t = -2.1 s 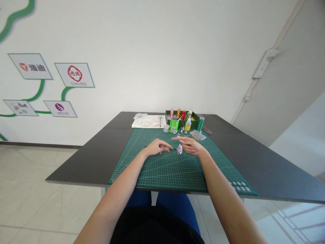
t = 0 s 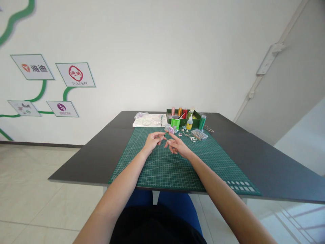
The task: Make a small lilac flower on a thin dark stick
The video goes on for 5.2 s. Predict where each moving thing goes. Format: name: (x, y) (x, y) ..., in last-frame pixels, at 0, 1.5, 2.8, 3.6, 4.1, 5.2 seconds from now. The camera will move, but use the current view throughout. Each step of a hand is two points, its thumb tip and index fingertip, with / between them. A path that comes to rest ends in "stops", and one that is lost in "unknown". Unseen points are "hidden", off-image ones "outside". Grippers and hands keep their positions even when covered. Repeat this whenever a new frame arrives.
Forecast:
lilac flower on a thin dark stick: (167, 130) (168, 131) (177, 156) (178, 144) (172, 133) (167, 130)
left hand: (165, 137)/(166, 134) (164, 138)/(165, 135) (169, 157)/(171, 156) (170, 147)/(170, 146) (167, 138)/(167, 135) (165, 137)/(165, 135)
right hand: (167, 142)/(165, 131) (169, 143)/(165, 143) (175, 138)/(170, 138) (174, 141)/(171, 141) (172, 142)/(169, 143) (172, 144)/(169, 145)

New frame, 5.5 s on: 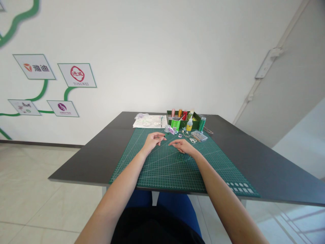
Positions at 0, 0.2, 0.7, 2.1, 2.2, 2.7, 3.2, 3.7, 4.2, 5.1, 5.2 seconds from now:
lilac flower on a thin dark stick: (168, 131) (167, 130) (166, 130) (166, 131) (166, 131) (166, 133) (169, 143) (174, 151) (176, 152) (177, 147) (177, 146)
left hand: (165, 138)/(165, 136) (164, 137)/(165, 135) (163, 137)/(163, 135) (161, 136)/(163, 135) (161, 137)/(162, 135) (160, 138)/(162, 137) (163, 145)/(166, 144) (167, 153)/(170, 152) (169, 154)/(171, 154) (170, 150)/(171, 146) (170, 149)/(172, 145)

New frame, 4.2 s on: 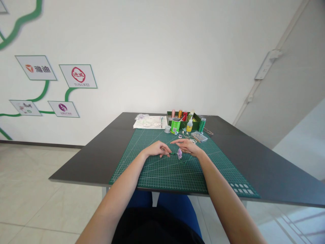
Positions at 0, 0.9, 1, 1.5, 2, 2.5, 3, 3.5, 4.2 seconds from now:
lilac flower on a thin dark stick: (177, 153) (178, 148) (178, 147) (176, 144) (173, 139) stops
left hand: (169, 155)/(171, 154) (170, 150)/(171, 146) (170, 150)/(172, 146) (170, 148)/(171, 145) (168, 143)/(168, 141) (167, 143)/(167, 141) stops
right hand: (176, 144)/(170, 144) (176, 147)/(170, 146) (176, 148)/(170, 146) (173, 149)/(170, 148) (173, 147)/(169, 148) (177, 142)/(174, 139) (183, 136)/(182, 132) (184, 136)/(183, 135) (175, 139)/(174, 139)

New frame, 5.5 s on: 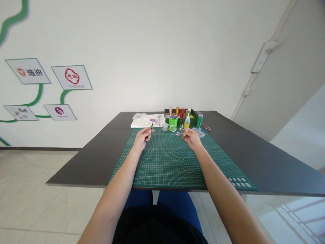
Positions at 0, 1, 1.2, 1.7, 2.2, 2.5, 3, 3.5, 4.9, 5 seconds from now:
lilac flower on a thin dark stick: (153, 123) (114, 112) (115, 115) (120, 119) (130, 119) (144, 117) (165, 125) (166, 133) stops
thin green thread: hidden (192, 151) (196, 147) (220, 142) (225, 144) (217, 143) (211, 142) stops
left hand: (152, 131)/(151, 128) (118, 117)/(115, 115) (118, 120)/(116, 118) (124, 124)/(121, 122) (133, 125)/(131, 123) (146, 125)/(145, 122) (162, 133)/(162, 130) (161, 139)/(163, 137) (158, 138)/(160, 139) (158, 138)/(160, 139)
right hand: (183, 129)/(184, 131) (197, 134)/(200, 137) (212, 138)/(214, 142) (244, 139)/(240, 142) (238, 138)/(241, 135) (207, 131)/(208, 134) (159, 138)/(156, 133) (167, 143)/(164, 144) (170, 147)/(166, 147) (170, 147)/(166, 147)

